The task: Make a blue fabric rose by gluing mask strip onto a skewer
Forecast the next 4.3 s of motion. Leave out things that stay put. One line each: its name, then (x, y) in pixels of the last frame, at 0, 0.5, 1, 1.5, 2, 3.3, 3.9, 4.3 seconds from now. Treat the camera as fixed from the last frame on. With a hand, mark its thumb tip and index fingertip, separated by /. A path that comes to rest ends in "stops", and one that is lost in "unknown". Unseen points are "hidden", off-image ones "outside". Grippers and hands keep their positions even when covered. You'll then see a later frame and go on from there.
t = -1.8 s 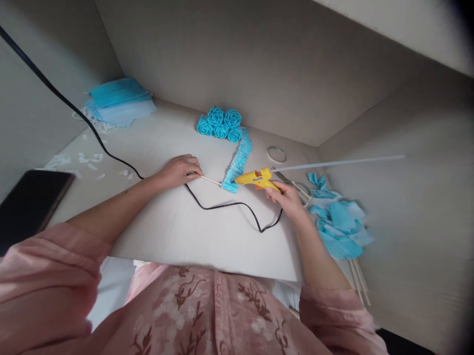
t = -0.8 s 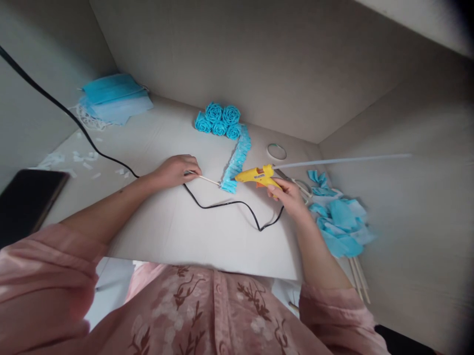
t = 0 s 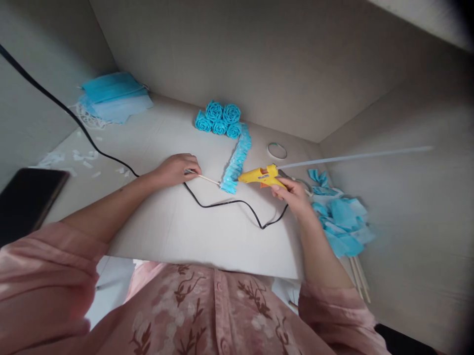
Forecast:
yellow hot glue gun: (263, 177) (262, 177) (263, 176) (262, 176) (260, 177) (255, 178) (256, 183) (255, 185)
left hand: (200, 173)/(199, 177) (200, 173)/(199, 177) (200, 173)/(199, 177) (200, 173)/(199, 177) (200, 173)/(198, 177) (199, 174)/(199, 176) (204, 169)/(204, 169) (235, 151)/(235, 146)
right hand: (271, 185)/(265, 187) (269, 186)/(264, 187) (271, 185)/(265, 188) (269, 186)/(264, 188) (267, 187)/(263, 189) (259, 190)/(256, 188) (257, 195)/(259, 194) (257, 196)/(256, 194)

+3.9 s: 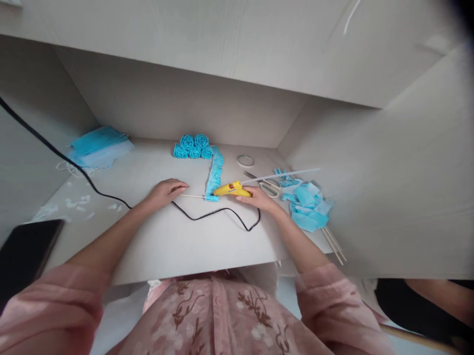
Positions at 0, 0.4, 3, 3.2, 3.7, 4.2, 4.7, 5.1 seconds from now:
left hand: (187, 188)/(188, 189) (209, 168)/(209, 164) (219, 203)/(224, 201) (195, 188)/(198, 186) (182, 195)/(184, 198) (186, 193)/(186, 197) (181, 195)/(186, 197) (182, 194)/(186, 198)

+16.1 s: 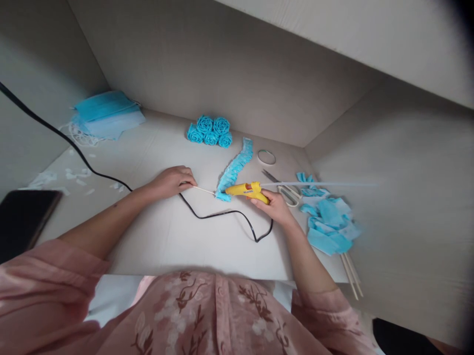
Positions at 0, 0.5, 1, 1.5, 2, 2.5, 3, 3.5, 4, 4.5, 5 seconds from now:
yellow hot glue gun: (249, 190) (256, 186) (253, 189) (254, 185) (257, 185) (258, 182) (255, 183) (253, 183) (257, 180) (260, 178) (263, 177)
right hand: (250, 200)/(251, 201) (256, 196)/(256, 198) (255, 198)/(255, 200) (256, 195)/(255, 197) (258, 194)/(258, 198) (259, 193)/(259, 197) (257, 192)/(257, 197) (256, 193)/(256, 197) (260, 190)/(259, 196) (262, 189)/(263, 197) (266, 187)/(263, 193)

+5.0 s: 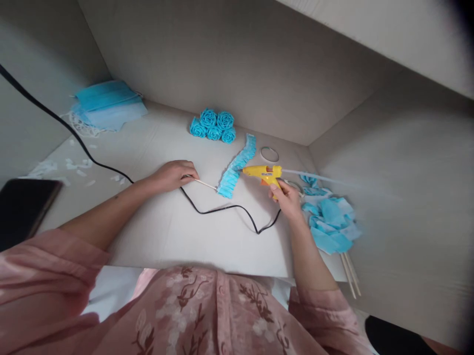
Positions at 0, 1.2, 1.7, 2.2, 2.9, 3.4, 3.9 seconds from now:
right hand: (270, 184)/(266, 190) (270, 182)/(267, 185) (263, 184)/(260, 187) (264, 184)/(261, 186) (263, 181)/(259, 181) (265, 181)/(262, 182) (269, 178)/(264, 180)

